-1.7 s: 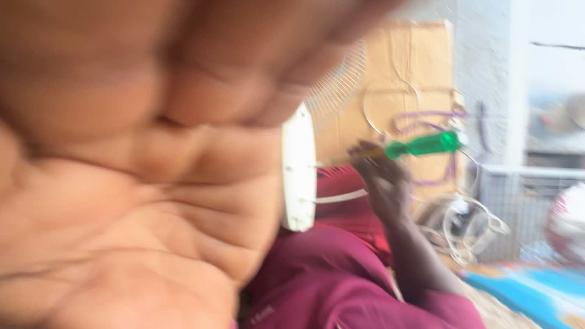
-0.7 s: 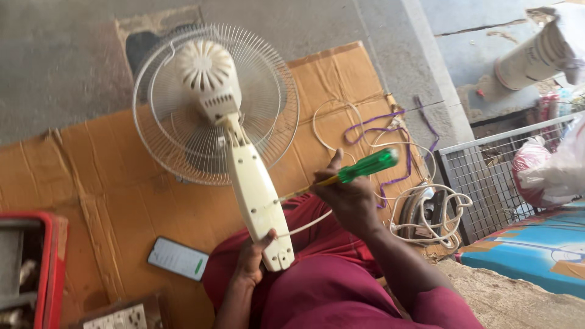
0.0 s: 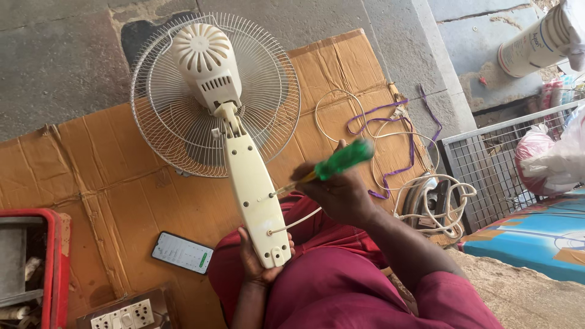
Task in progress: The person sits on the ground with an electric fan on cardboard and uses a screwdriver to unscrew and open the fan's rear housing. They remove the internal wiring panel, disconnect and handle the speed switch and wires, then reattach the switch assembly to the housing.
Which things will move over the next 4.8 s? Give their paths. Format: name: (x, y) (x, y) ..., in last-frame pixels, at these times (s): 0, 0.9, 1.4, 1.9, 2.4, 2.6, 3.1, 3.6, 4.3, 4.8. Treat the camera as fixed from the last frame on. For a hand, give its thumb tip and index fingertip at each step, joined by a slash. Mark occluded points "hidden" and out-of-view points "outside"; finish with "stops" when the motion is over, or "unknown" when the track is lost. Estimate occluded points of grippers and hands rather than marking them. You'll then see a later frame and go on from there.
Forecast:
green-handled screwdriver: (320, 172) (309, 174) (301, 172) (285, 177) (277, 172) (285, 172) (314, 175) (359, 170) (391, 180) (438, 173)
cream electric fan with wire guard: (226, 114) (227, 113) (225, 114) (215, 115) (216, 114) (217, 114) (228, 113) (239, 146) (251, 202) (250, 202)
cream rear housing cover: (256, 196) (256, 195) (250, 195) (241, 198) (242, 199) (244, 199) (258, 197) (267, 194) (276, 199) (274, 195)
left hand: (236, 230)/(279, 221) (243, 228)/(279, 219) (238, 232)/(276, 222) (230, 232)/(270, 226) (229, 231)/(274, 226) (230, 232)/(272, 225) (244, 231)/(282, 222) (253, 237)/(289, 224) (257, 236)/(292, 223) (253, 228)/(290, 213)
right hand: (302, 188)/(298, 174) (295, 190)/(292, 175) (283, 194)/(283, 178) (264, 196)/(265, 175) (269, 194)/(266, 177) (269, 192)/(271, 174) (309, 186)/(303, 165) (318, 191)/(316, 162) (423, 182)/(422, 164) (521, 184)/(515, 176)

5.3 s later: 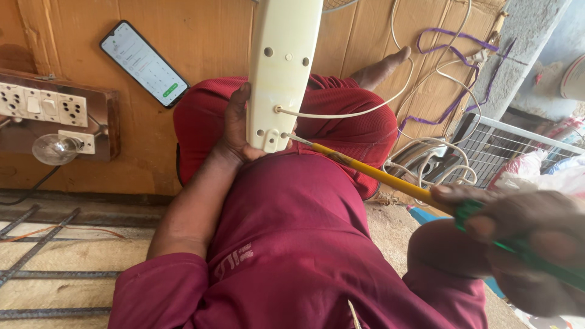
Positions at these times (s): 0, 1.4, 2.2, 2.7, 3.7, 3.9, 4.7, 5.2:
green-handled screwdriver: (434, 199) (498, 167) (503, 153) (484, 123) (472, 170) (510, 129) (496, 136) (421, 105)
cream electric fan with wire guard: (253, 46) outside outside outside outside outside outside outside
cream rear housing cover: (286, 57) (342, 45) (306, 31) (307, 29) (306, 27) (307, 30) (310, 30) (314, 30)
left hand: (243, 81)/(292, 87) (358, 111)/(357, 103) (318, 94)/(322, 89) (318, 89)/(323, 84) (315, 89)/(320, 83) (316, 89)/(322, 82) (320, 88)/(328, 81) (324, 94)/(330, 81)
right hand: (508, 252)/(492, 251) outside (582, 151)/(552, 105) (547, 114)/(543, 85) (549, 152)/(519, 152) outside (557, 106)/(511, 64) (383, 112)/(406, 87)

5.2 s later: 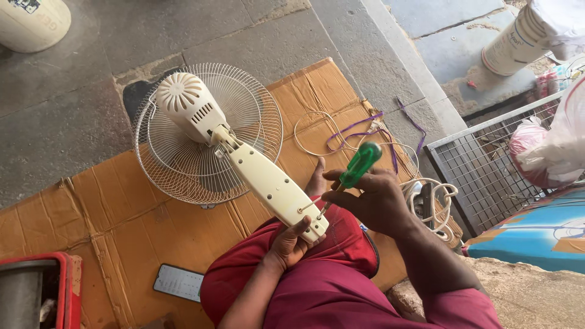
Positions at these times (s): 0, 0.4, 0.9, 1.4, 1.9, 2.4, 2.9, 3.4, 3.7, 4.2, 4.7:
green-handled screwdriver: (347, 180) (357, 174) (356, 169) (355, 179) (354, 177) (360, 173) (363, 190) (401, 196) (426, 221) (405, 226) (404, 206)
cream electric fan with wire guard: (219, 135) (220, 136) (219, 136) (219, 137) (220, 136) (218, 136) (218, 137) (221, 173) (225, 178) (228, 180) (229, 166)
cream rear housing cover: (275, 187) (275, 187) (273, 188) (275, 189) (275, 190) (274, 190) (276, 193) (281, 193) (282, 196) (285, 193) (287, 188)
left hand: (307, 217)/(312, 205) (305, 216)/(313, 206) (303, 218)/(311, 209) (303, 220)/(310, 208) (303, 219)/(311, 210) (301, 219)/(311, 211) (305, 224)/(315, 214) (312, 236)/(326, 223) (312, 240)/(328, 224) (312, 237)/(330, 223) (317, 231)/(332, 218)
right hand: (330, 202)/(329, 179) (337, 198)/(335, 175) (340, 199)/(341, 176) (337, 203)/(339, 182) (342, 202)/(341, 178) (342, 205)/(341, 179) (345, 210)/(345, 190) (369, 224)/(371, 199) (418, 234)/(404, 208) (374, 229)/(375, 215) (367, 229)/(374, 205)

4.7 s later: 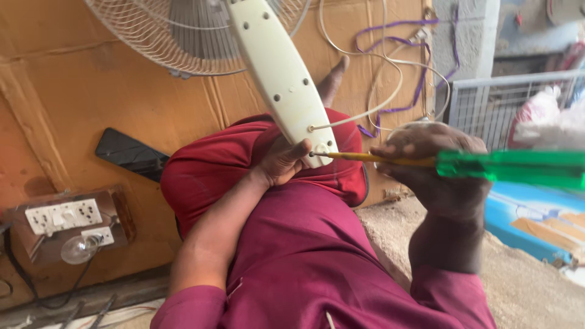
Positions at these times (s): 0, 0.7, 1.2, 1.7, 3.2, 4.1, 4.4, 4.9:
green-handled screwdriver: (441, 164) (419, 156) (423, 149) (356, 186) (359, 153) (338, 132) (341, 142) (343, 140)
cream electric fan with wire guard: (215, 20) (255, 39) outside outside outside outside stops
cream rear housing cover: (285, 80) (318, 72) (306, 72) (272, 76) (259, 71) (265, 73) stops
left hand: (306, 143)/(323, 131) (339, 128)/(352, 110) (333, 128)/(344, 121) (302, 126)/(315, 114) (283, 125)/(296, 112) (287, 126)/(304, 108) stops
right hand: (380, 170)/(405, 150) (464, 197)/(472, 168) (539, 151)/(496, 129) (431, 200)/(385, 190) (389, 147)/(353, 130) (323, 149)/(321, 131) (319, 155)/(326, 140) (318, 157)/(328, 141)

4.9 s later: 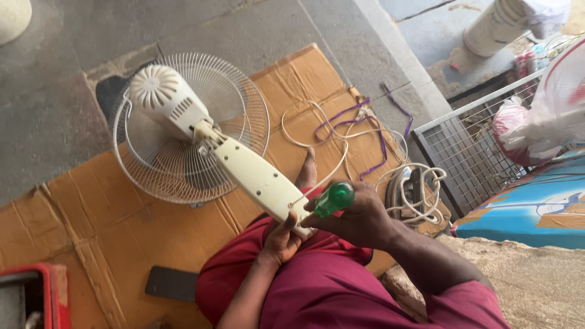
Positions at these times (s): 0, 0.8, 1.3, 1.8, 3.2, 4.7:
green-handled screwdriver: (324, 207) (329, 200) (335, 203) (335, 205) (368, 193) (241, 269)
cream electric fan with wire guard: (204, 132) (205, 131) (208, 130) (207, 130) (209, 131) (222, 133)
left hand: (290, 213)/(303, 199) (294, 211)/(305, 197) (296, 209)/(308, 195) (299, 207)/(315, 196) (287, 210)/(313, 196) (276, 211)/(309, 197)
right hand: (311, 227)/(311, 211) (316, 223)/(313, 204) (316, 223)/(314, 210) (326, 221)/(318, 207) (344, 218)/(342, 198) (323, 223)/(317, 201)

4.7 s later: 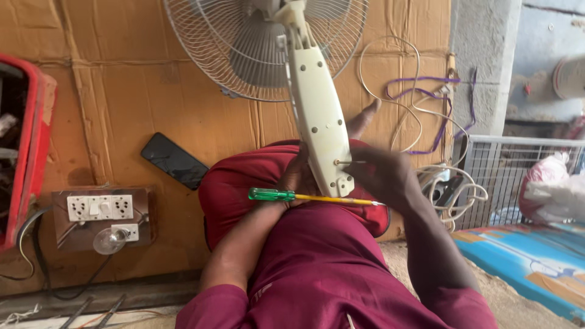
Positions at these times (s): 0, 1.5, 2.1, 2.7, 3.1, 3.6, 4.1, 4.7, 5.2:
cream electric fan with wire guard: (289, 23) (284, 71) (286, 91) (286, 88) (283, 91) (276, 114) (271, 120) (269, 117) (269, 114)
cream rear housing cover: (324, 121) (354, 104) (347, 93) stops
small yellow wired component: hidden (302, 147) (302, 147) (335, 134) (294, 107) (302, 159) (298, 172) (309, 175) (297, 170)
left hand: (302, 141)/(338, 144) (305, 182)/(313, 170) (301, 190)/(304, 178) (299, 191)/(302, 178) (297, 192)/(300, 179) (287, 212)/(291, 200) (280, 218)/(282, 205) (274, 216)/(277, 205) (271, 211)/(274, 200)
right hand: (344, 178)/(349, 154) (359, 161)/(376, 92) (332, 150)/(334, 125) (343, 125)/(336, 121) (319, 122)/(311, 99) (326, 130)/(321, 101) (306, 199)/(298, 179) (316, 200)/(308, 184) (310, 208)/(302, 190)

